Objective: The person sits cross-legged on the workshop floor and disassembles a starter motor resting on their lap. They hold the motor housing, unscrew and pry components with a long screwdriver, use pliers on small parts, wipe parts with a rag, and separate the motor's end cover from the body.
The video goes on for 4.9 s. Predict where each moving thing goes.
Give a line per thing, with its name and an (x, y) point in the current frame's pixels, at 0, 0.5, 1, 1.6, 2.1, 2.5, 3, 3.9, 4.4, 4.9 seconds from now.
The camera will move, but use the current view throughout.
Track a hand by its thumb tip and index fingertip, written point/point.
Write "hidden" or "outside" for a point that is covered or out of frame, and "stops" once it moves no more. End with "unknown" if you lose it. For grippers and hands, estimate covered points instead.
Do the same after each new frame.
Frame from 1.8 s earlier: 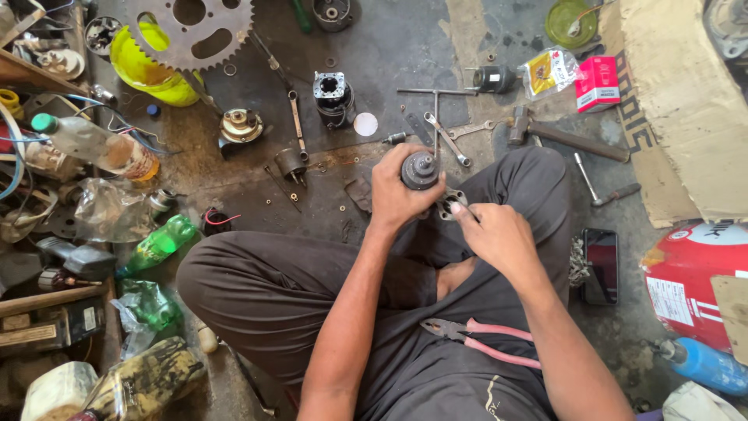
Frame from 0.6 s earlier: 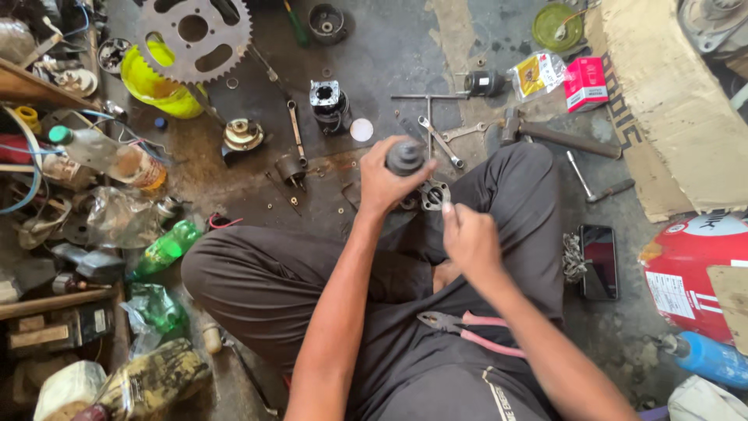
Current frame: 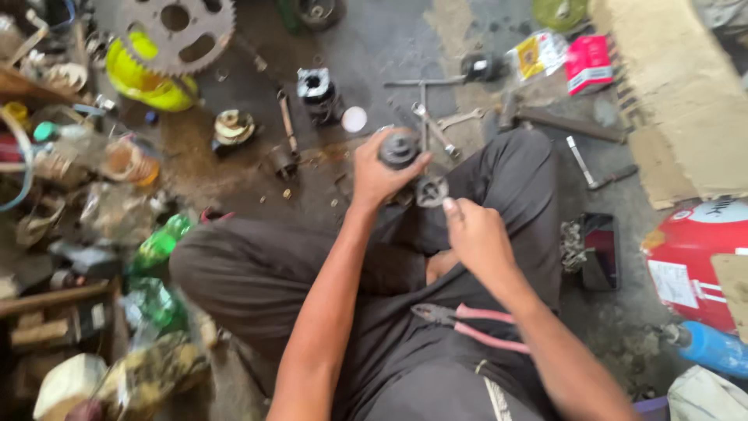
starter motor armature with grey end housing: (407, 164) (397, 167) (399, 171) (399, 170) (399, 171) (342, 179) (372, 191) (383, 193) (380, 195) (372, 194)
short thin metal rod: (449, 203) (437, 202) (443, 210) (451, 205) (447, 179) hidden hidden hidden hidden hidden
left hand: (430, 158)/(410, 139) (423, 163)/(403, 136) (418, 169)/(404, 144) (418, 168)/(394, 140) (410, 171)/(390, 141) (320, 165)/(329, 154) (342, 167)/(359, 158) (335, 181)/(337, 163) (326, 169)/(347, 166) (356, 184)/(339, 161)
right hand: (445, 205)/(453, 219) (441, 207)/(454, 213) (438, 213)/(447, 220) (458, 218)/(462, 202) (452, 189)/(450, 176) (410, 220)/(419, 175) (401, 207)/(419, 162) (458, 197)/(435, 167) (437, 221)/(441, 170) (409, 239)/(414, 174)

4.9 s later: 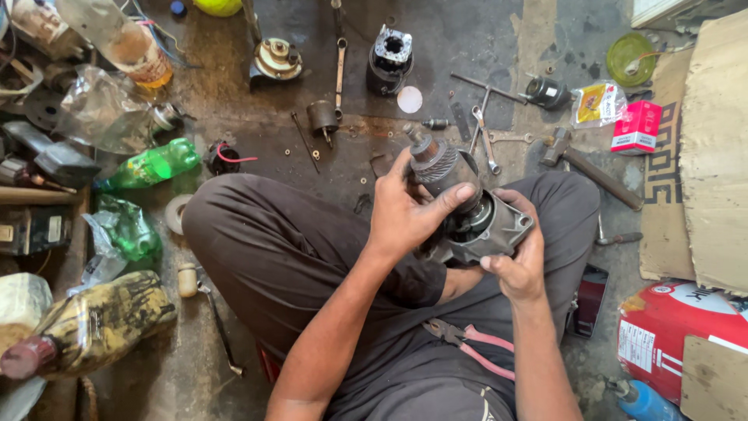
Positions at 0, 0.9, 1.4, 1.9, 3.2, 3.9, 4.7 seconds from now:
starter motor armature with grey end housing: (464, 201) (537, 204) (457, 221) (466, 250) (483, 323) (485, 338) (481, 363)
pink-handled pliers: (467, 340) (467, 340) (467, 340) (471, 338) (533, 273) (528, 288) (536, 328)
left hand: (465, 190)/(443, 155) (523, 291)/(503, 185) (417, 229)/(426, 207) (419, 255)/(437, 221) (437, 294)/(463, 278) (442, 303)/(470, 289) (450, 328)/(474, 319)
right hand: (488, 259)/(504, 191) (545, 273)/(561, 199) (518, 322)/(522, 301) (505, 363)/(494, 338) (555, 300)/(526, 259) (566, 312)/(528, 266) (580, 369)/(525, 326)

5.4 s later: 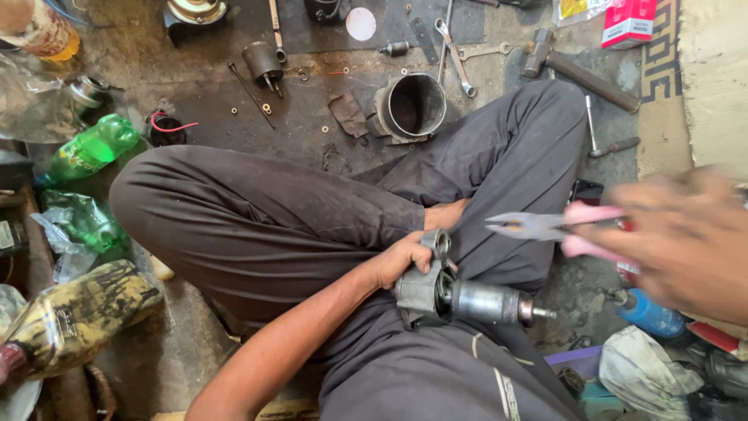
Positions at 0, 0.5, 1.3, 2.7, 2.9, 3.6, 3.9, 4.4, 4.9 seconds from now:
starter motor armature with grey end housing: (458, 298) (457, 295) (460, 294) (485, 223) (468, 116) (482, 57) (442, 83) (439, 80) (438, 89)
pink-handled pliers: (570, 229) (517, 251) (509, 247) (542, 225) (489, 212) (451, 212) stops
left hand: (425, 266)/(449, 255) (426, 259)/(449, 252) (428, 261)/(451, 252) (435, 198)/(454, 164) (450, 97)/(444, 59) (444, 108)/(427, 68) (435, 123)/(404, 104) (441, 133)/(407, 73) (423, 153)/(428, 51)
right hand: (628, 261)/(592, 238) (566, 274)/(507, 237) (552, 275)/(500, 232) (556, 239)/(535, 206) (525, 229)/(499, 198) (480, 66)/(529, 2) (436, 108)/(451, 36) (414, 305)/(385, 296) (238, 374)/(210, 352)

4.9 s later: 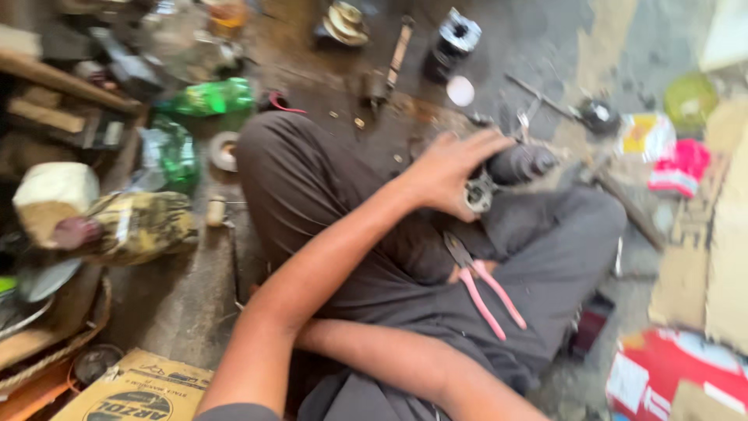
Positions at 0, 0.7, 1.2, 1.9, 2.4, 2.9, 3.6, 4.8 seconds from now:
long red-handled screwdriver: (258, 280) (251, 276) (369, 309) (501, 346) (538, 305) (522, 302) (525, 297) (504, 295)
left hand: (471, 217)/(509, 141) (503, 205)/(525, 137) (520, 191)/(533, 158) (531, 186)/(530, 153) (526, 187)/(529, 156) (529, 183)/(530, 156) (533, 186)/(527, 157) (531, 192)/(532, 159)
right hand: (244, 342)/(226, 312) (417, 224)/(415, 180) (460, 228)/(455, 178) (546, 410)/(518, 354) (557, 359)/(555, 316) (532, 353)/(539, 319) (533, 346)/(545, 320) (509, 341)/(521, 332)

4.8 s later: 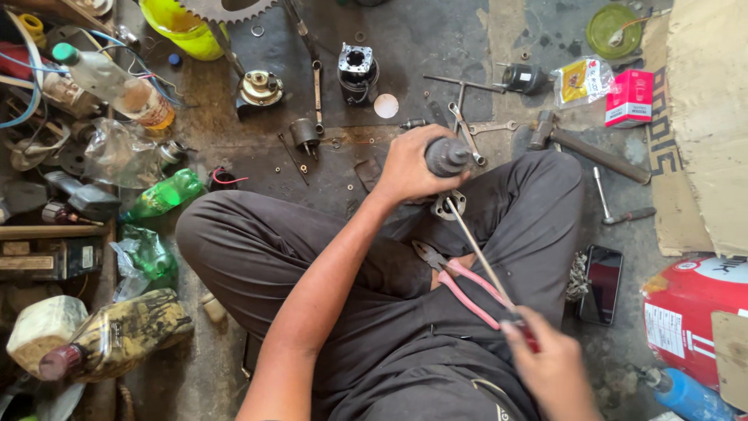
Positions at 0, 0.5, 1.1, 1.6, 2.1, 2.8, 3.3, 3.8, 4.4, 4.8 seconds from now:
long red-handled screwdriver: (493, 278) (529, 251) (341, 224) (389, 244) (406, 242) (373, 215) (322, 210) (325, 243) (326, 246) (344, 239)
grey-white cotton rag: (577, 276) (577, 276) (577, 276) (579, 279) (665, 278) (345, 234) (344, 229) (284, 204) (306, 219) (308, 197)
left hand: (464, 174)/(453, 144) (460, 182)/(433, 116) (274, 153)/(300, 168) (358, 186)/(386, 204) (337, 199)/(409, 181) (327, 217)/(342, 188) (290, 200)/(326, 195) (230, 157)/(263, 184) (247, 202)/(305, 207) (268, 182)/(322, 185)
right hand: (507, 325)/(519, 310) (554, 341)/(546, 312) (382, 258)/(363, 283) (577, 276)/(580, 262) (636, 296)/(688, 259) (401, 295)/(405, 270) (376, 279)/(385, 267) (372, 278)/(372, 303) (454, 307)/(464, 268) (463, 290)/(465, 261)

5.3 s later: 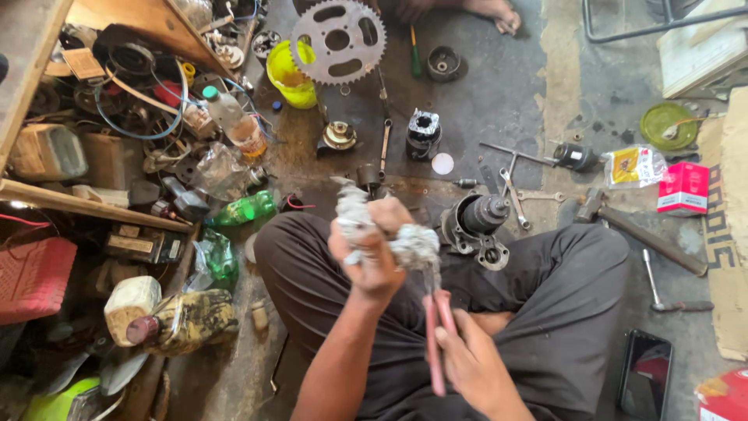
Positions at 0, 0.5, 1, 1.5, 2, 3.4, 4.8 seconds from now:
pink-handled pliers: (437, 310) (445, 306) (466, 318) (483, 309) (434, 306) (492, 387) (492, 387)
long red-handled screwdriver: hidden hidden hidden hidden hidden (412, 335) (520, 324)
grey-white cotton rag: (389, 234) (389, 239) (397, 244) (398, 228) (400, 231) (388, 272) (437, 320)
left hand: (368, 234)/(393, 238) (369, 233)/(391, 233) (385, 244)/(406, 247) (383, 223)/(404, 228) (381, 232)/(396, 234) (361, 231)/(379, 231) (457, 334)/(435, 324)
right hand: (440, 333)/(437, 324) (438, 331)/(437, 331) (456, 358)/(463, 332) (459, 347)/(464, 311) (434, 323)/(436, 328) (518, 366)/(516, 354) (628, 330)/(655, 297)

